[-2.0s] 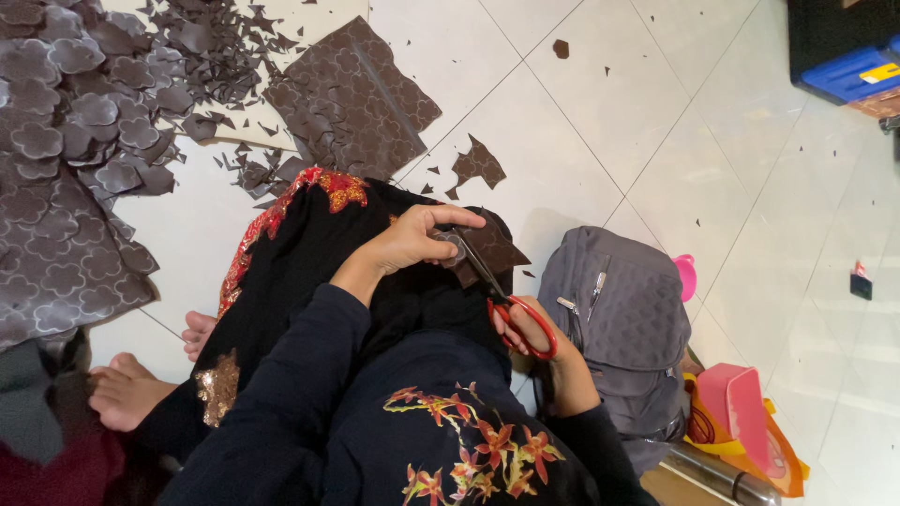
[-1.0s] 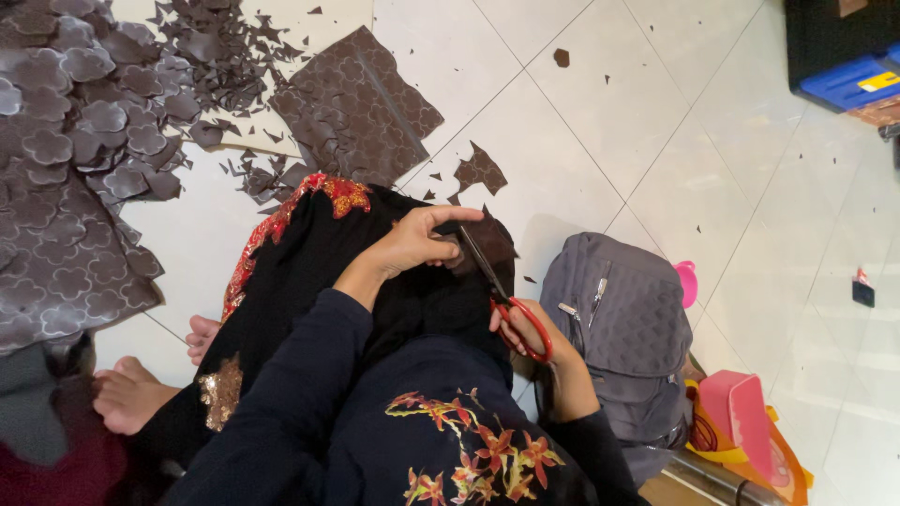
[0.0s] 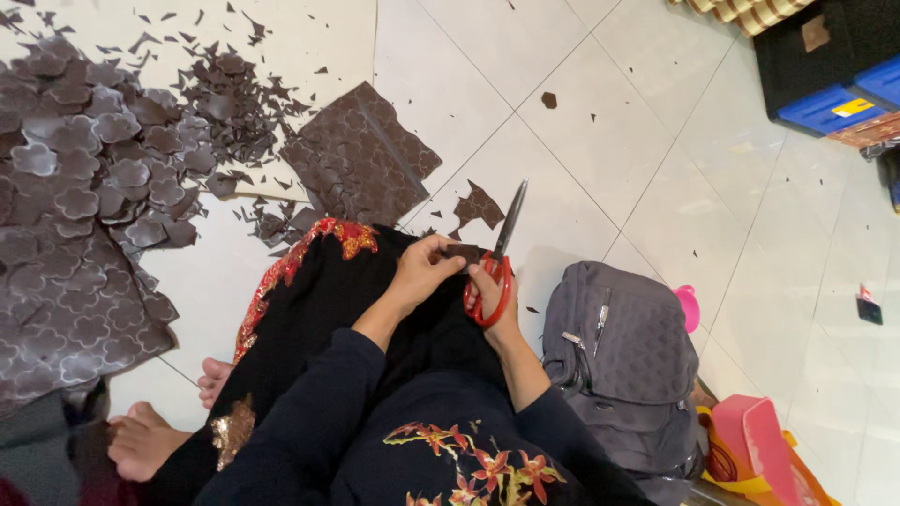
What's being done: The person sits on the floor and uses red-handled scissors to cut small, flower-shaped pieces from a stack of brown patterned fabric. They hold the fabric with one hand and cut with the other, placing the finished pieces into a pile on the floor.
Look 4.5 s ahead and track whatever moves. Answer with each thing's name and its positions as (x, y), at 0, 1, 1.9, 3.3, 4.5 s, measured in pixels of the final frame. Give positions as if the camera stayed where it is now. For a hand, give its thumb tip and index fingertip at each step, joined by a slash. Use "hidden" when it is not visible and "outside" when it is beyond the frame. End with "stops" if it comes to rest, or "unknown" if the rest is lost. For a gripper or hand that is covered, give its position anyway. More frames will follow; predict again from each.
red-handled scissors: (496, 259) (428, 201) stops
small brown fabric flower piece: (463, 254) (398, 164) (411, 158) (409, 154) (397, 151)
left hand: (460, 259)/(458, 246) (409, 160)/(406, 150) (421, 160)/(415, 148) (418, 157)/(411, 145) (404, 150)/(402, 143)
right hand: (476, 271)/(477, 280) (429, 209)/(418, 215) (440, 208)/(418, 211) (448, 204)/(428, 220) (436, 200)/(434, 225)

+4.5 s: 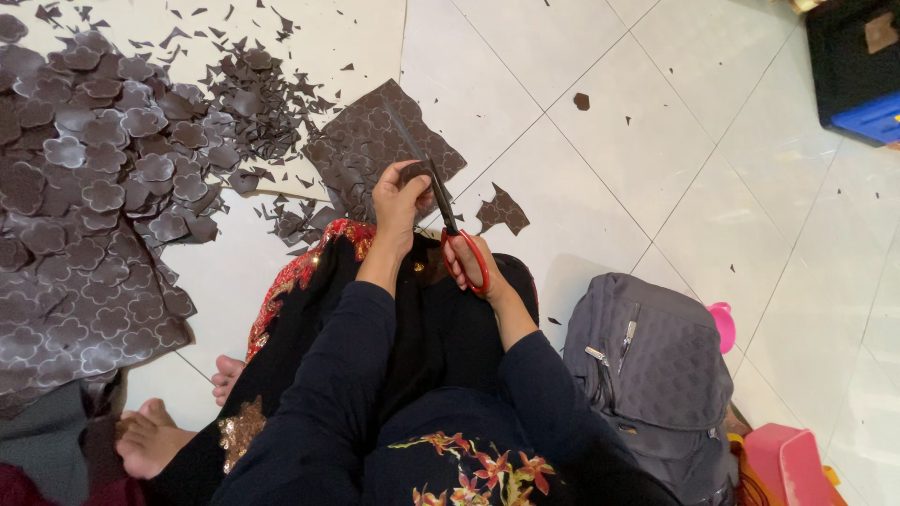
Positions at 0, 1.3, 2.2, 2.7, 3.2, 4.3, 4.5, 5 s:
small brown fabric flower piece: (416, 176) (438, 189) stops
left hand: (424, 176)/(422, 167) (446, 194)/(441, 175) (443, 194)/(438, 182) (450, 200)/(442, 188) (450, 197)/(443, 184) stops
right hand: (458, 235)/(455, 262) (467, 235)/(441, 252) (469, 244)/(441, 254) (474, 240)/(455, 258) stops

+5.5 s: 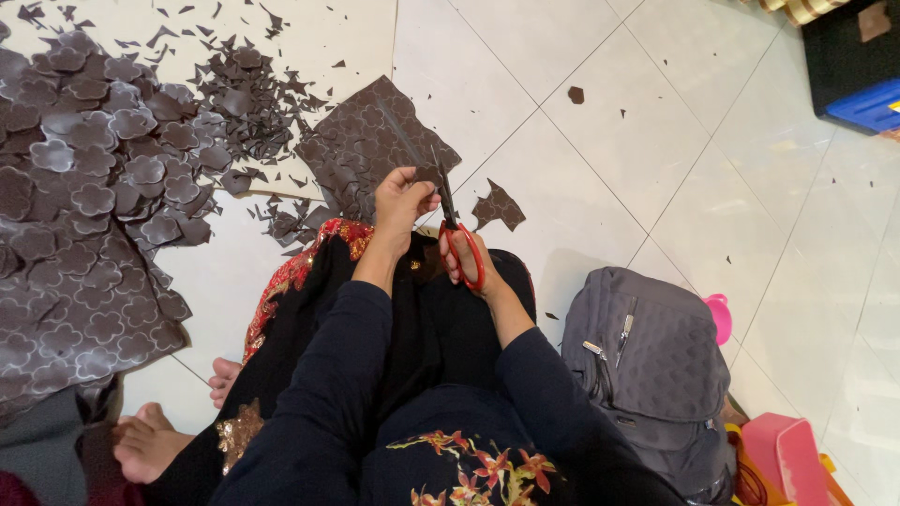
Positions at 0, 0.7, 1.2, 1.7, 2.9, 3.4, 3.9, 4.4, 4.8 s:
red-handled scissors: (451, 225) (455, 220) (455, 222) (454, 222) (478, 214) (490, 212) stops
left hand: (428, 183)/(425, 174) (425, 178)/(426, 165) (430, 187)/(431, 167) (428, 183)/(428, 164) (95, 256)/(53, 271) (438, 197)/(429, 182) (445, 222)/(440, 211) (433, 215)/(426, 201) (440, 220)/(434, 216)
right hand: (460, 230)/(445, 252) (463, 224)/(436, 240) (462, 226)/(436, 240) (461, 225)/(435, 240) (496, 208)/(455, 232) (509, 205)/(463, 226) (508, 206)/(467, 230) stops

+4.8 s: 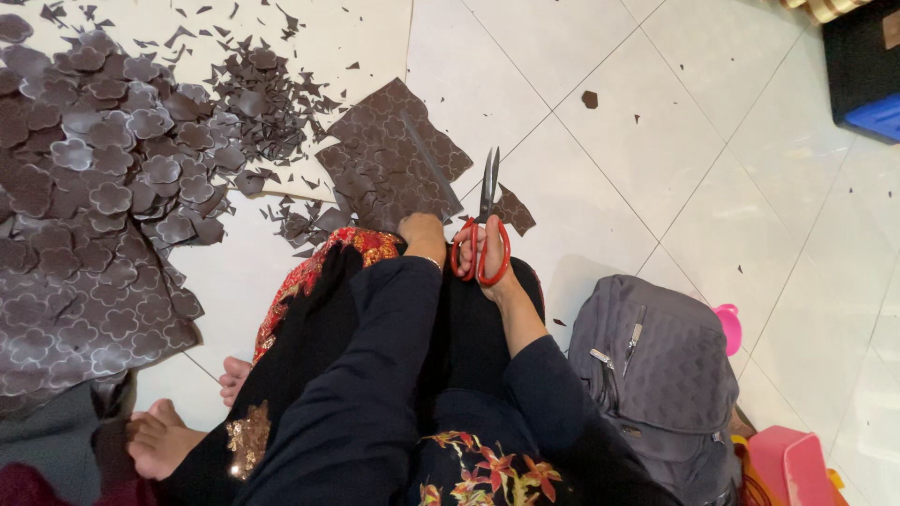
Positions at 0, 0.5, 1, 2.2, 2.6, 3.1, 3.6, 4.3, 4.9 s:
red-handled scissors: (484, 219) (512, 220) (507, 213) (506, 210) (504, 206) (505, 200) (510, 198) (515, 230) (509, 248)
brown patterned fabric scrap: (512, 211) (512, 211) (512, 211) (522, 204) (525, 205) (525, 195) (522, 194) (505, 218) (482, 233)
left hand: (435, 225)/(430, 220) (481, 236)/(496, 213) (485, 248)/(496, 220) (484, 241)/(485, 223) (492, 232)/(480, 226) (497, 221)/(496, 216) (498, 201)/(495, 210) (468, 229)/(472, 191) (460, 237)/(457, 223)
right hand: (500, 216)/(457, 240) (524, 216)/(487, 233) (520, 210)/(487, 229) (513, 209)/(487, 227) (512, 204)/(487, 221) (513, 198)/(488, 216) (519, 198)/(496, 213) (515, 229)/(493, 238) (493, 256)/(480, 259)

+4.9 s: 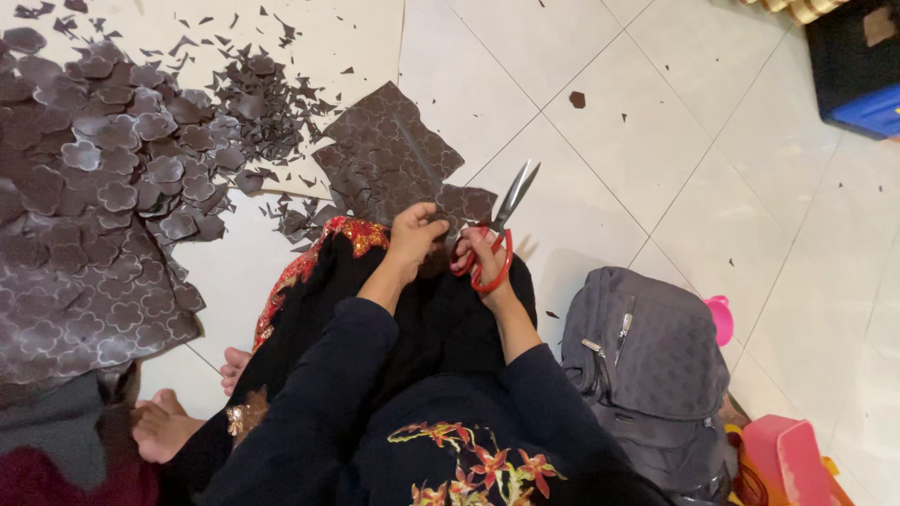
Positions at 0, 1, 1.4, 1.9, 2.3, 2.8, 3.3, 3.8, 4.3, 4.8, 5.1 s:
red-handled scissors: (495, 231) (494, 289) (493, 290) (502, 291) (507, 294) (501, 297) (500, 299) (503, 277) (477, 275) (499, 321) (509, 340)
brown patterned fabric scrap: (463, 208) (469, 216) (471, 219) (470, 225) (469, 231) (466, 238) (454, 248) (445, 238) (425, 225) (442, 250) (466, 274)
left hand: (447, 222)/(444, 209) (462, 231)/(462, 210) (463, 235)/(466, 206) (463, 238)/(467, 208) (463, 242)/(469, 208) (460, 249)/(470, 214) (461, 261)/(475, 227) (457, 236)/(459, 203) (437, 209)/(432, 198) (467, 259)/(452, 242) (485, 280)/(466, 261)
right hand: (478, 238)/(466, 243) (487, 304)/(485, 309) (487, 306)/(490, 314) (496, 306)/(505, 320) (506, 306)/(510, 324) (503, 305)/(507, 328) (508, 301)/(502, 331) (504, 279)/(489, 301) (470, 291)/(462, 287) (492, 348)/(471, 319) (517, 378)/(478, 339)

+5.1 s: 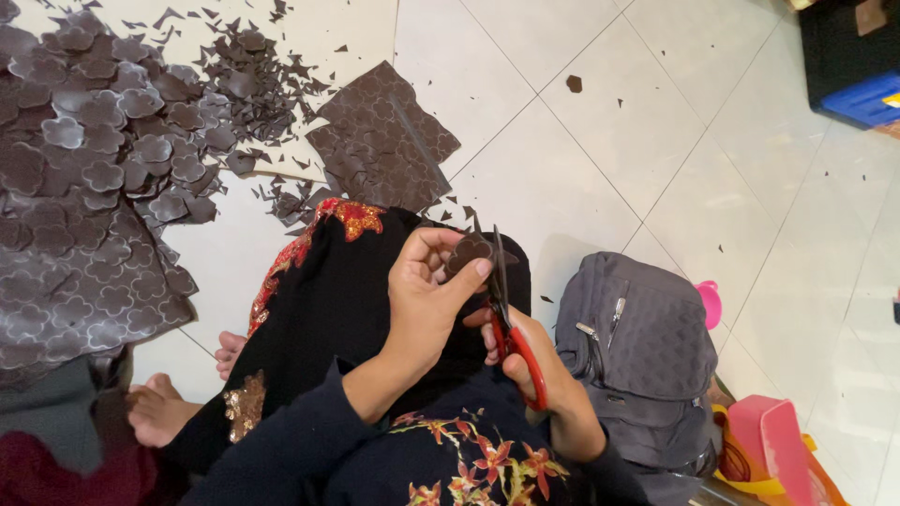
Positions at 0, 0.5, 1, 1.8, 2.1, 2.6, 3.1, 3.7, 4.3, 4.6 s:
red-handled scissors: (506, 325) (511, 326) (513, 327) (525, 327) (518, 328) (517, 327) (521, 332) (519, 334) (532, 313) (536, 311)
brown patterned fabric scrap: (468, 256) (477, 260) (478, 263) (468, 262) (477, 264) (479, 270) (479, 272) (475, 275) (480, 274) (498, 306)
left hand: (483, 262)/(463, 242) (490, 269)/(472, 247) (492, 272)/(474, 249) (481, 269)/(477, 252) (489, 278)/(485, 266) (492, 282)/(490, 272) (490, 284)/(485, 282) (489, 283)/(482, 284) (477, 281)/(495, 270) (498, 313)/(503, 293)
right hand: (515, 363)/(473, 323) (535, 365)/(482, 337) (538, 370)/(494, 351) (541, 368)/(495, 329) (539, 373)/(486, 326) (542, 371)/(493, 344) (554, 376)/(484, 341) (554, 374)/(502, 353) (520, 352)/(496, 313) (509, 319)/(510, 304)

